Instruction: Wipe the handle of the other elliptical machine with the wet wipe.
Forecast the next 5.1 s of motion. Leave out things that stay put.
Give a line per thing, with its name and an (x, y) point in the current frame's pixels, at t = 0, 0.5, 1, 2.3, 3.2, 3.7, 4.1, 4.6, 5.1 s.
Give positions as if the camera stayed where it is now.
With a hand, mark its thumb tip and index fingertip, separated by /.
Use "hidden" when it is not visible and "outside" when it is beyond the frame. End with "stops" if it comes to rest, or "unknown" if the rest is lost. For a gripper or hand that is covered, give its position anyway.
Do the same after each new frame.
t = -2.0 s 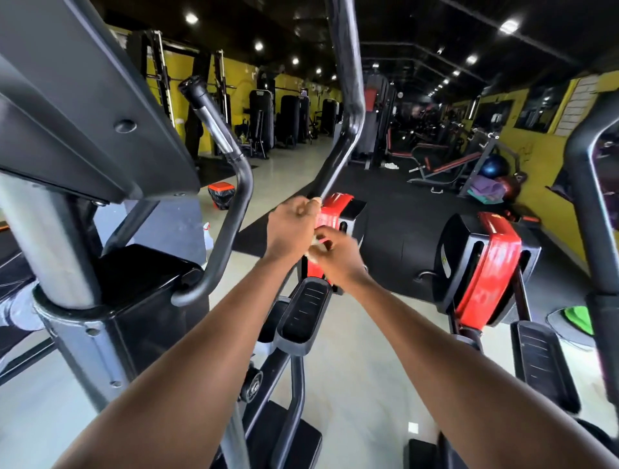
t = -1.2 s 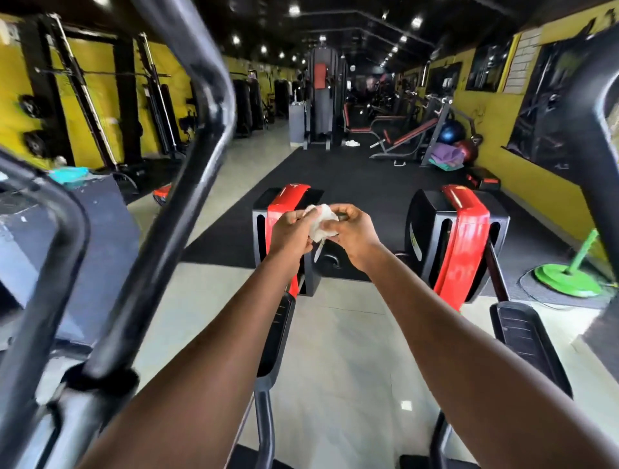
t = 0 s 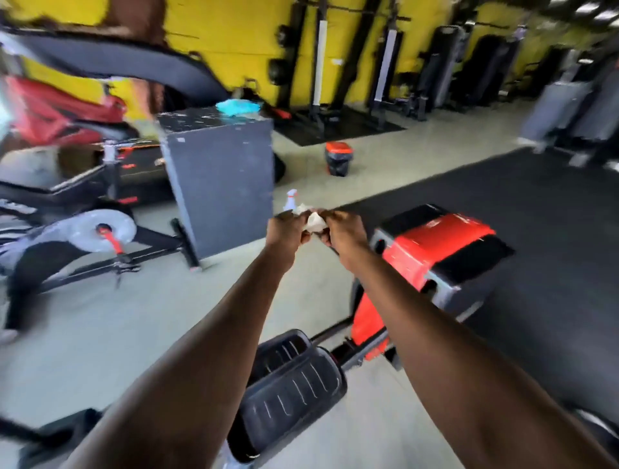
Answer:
white wet wipe: (314, 222) (171, 238) outside hidden hidden hidden hidden hidden hidden
left hand: (303, 212)/(308, 212) (160, 230)/(163, 236) unknown
right hand: (311, 212)/(310, 222) (174, 226)/(174, 233) outside unknown

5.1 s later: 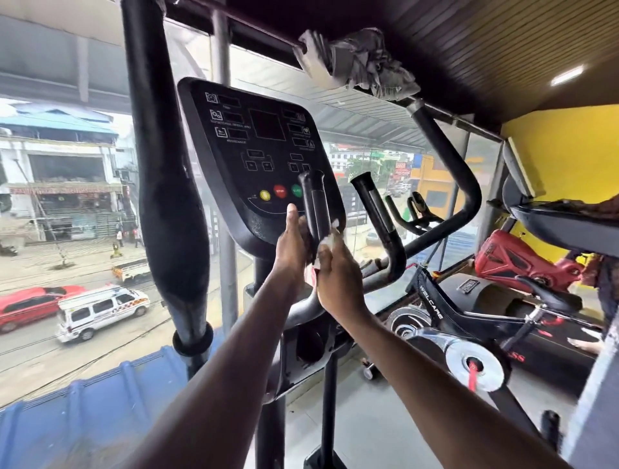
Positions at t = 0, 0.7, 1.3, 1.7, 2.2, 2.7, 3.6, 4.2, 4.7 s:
white wet wipe: (326, 244) (333, 284) (316, 331) (313, 303) (286, 314) hidden hidden hidden hidden
left hand: (292, 206)/(327, 221) (292, 239)/(315, 249) (291, 288)/(297, 299) (293, 299)/(299, 291) (276, 313)/(287, 299) (265, 318)/(274, 307) (268, 313)/(284, 307) (260, 320)/(275, 315) (260, 320)/(274, 317)
right hand: (320, 247)/(323, 235) (324, 281)/(325, 280) (323, 313)/(329, 304) (339, 287)/(341, 283) (303, 292)/(299, 294) (300, 295)/(294, 300) stops

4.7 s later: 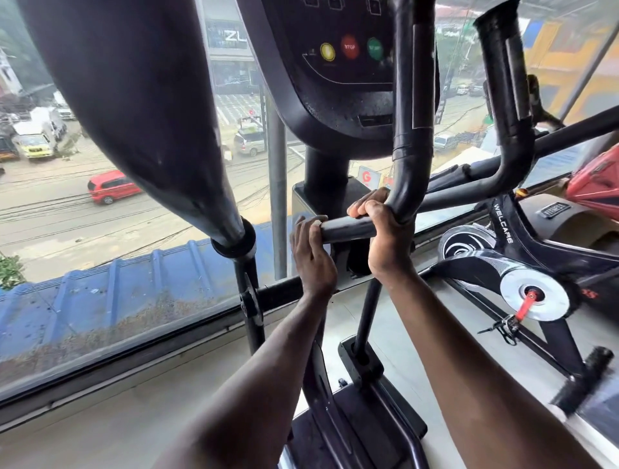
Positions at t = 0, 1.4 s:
left hand: (309, 227)/(327, 225) (394, 210)/(395, 184)
right hand: (366, 203)/(362, 210) (410, 219)/(426, 198)

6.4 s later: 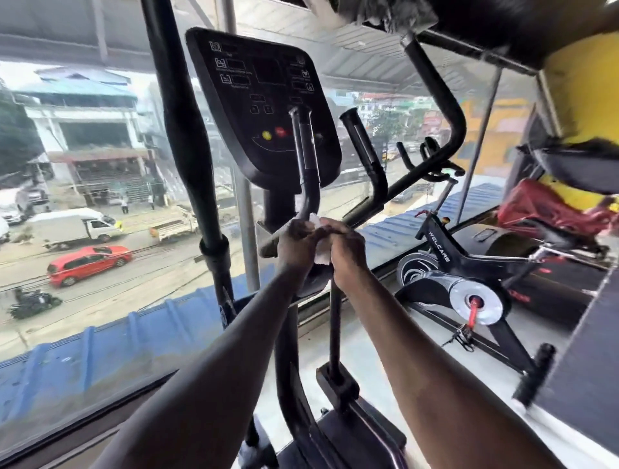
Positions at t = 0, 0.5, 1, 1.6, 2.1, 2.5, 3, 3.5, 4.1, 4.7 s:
white wet wipe: (322, 246) (372, 216) (389, 152) (361, 134) hidden hidden hidden (360, 122) (362, 153) (373, 168)
right hand: (326, 231)/(322, 222) (380, 207)/(381, 199) (396, 147)/(392, 136) (352, 146)/(358, 124) (356, 151)/(351, 119) (351, 159)/(351, 124) (344, 139)/(354, 141) (355, 161)/(349, 121) (369, 180)/(357, 155) (384, 170)/(377, 162)

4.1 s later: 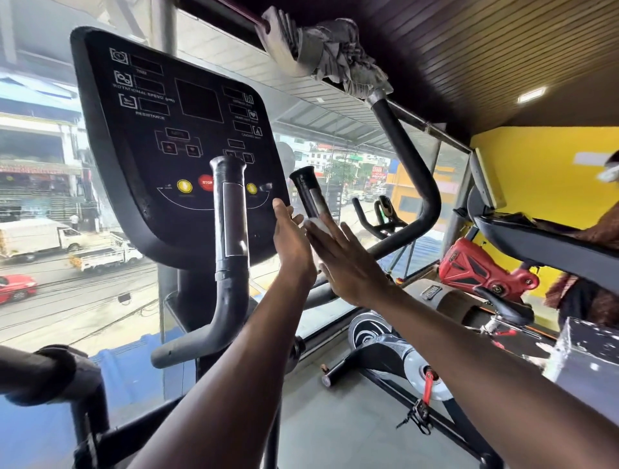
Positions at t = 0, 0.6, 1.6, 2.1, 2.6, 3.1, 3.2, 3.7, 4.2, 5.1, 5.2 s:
white wet wipe: (317, 225) (332, 250) (341, 269) (326, 280) hidden hidden hidden hidden hidden hidden hidden
left hand: (279, 200)/(300, 207) (297, 234)/(305, 240) (322, 258)/(339, 265) (321, 272)/(334, 280) (320, 275)/(335, 289) (322, 280)/(331, 294) (322, 281)/(331, 296) (320, 282)/(333, 292) (292, 296)/(301, 305) (318, 281)/(327, 296) (312, 284)/(320, 299)
right hand: (324, 262)/(310, 228) (346, 254)/(337, 243) (310, 227)/(316, 228) (311, 239)/(321, 243) (317, 248)/(328, 256) (319, 246)/(328, 255) stops

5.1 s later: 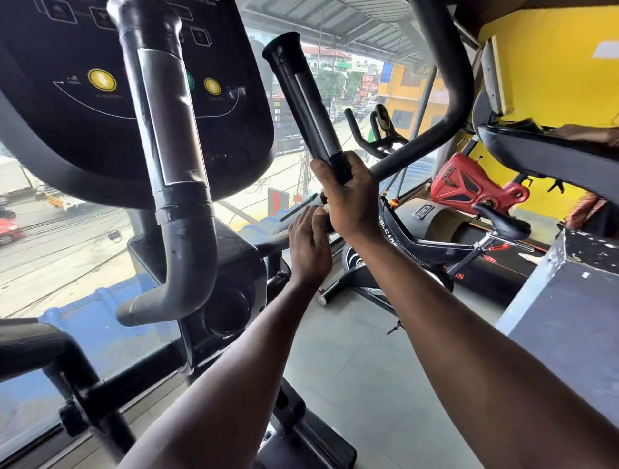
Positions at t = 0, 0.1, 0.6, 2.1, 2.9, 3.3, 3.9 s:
left hand: (314, 211)/(326, 228) (306, 213)/(318, 231) (279, 230)/(287, 240) (322, 209)/(328, 231) (310, 213)/(313, 233) (302, 217)/(304, 233) (289, 224)/(296, 238)

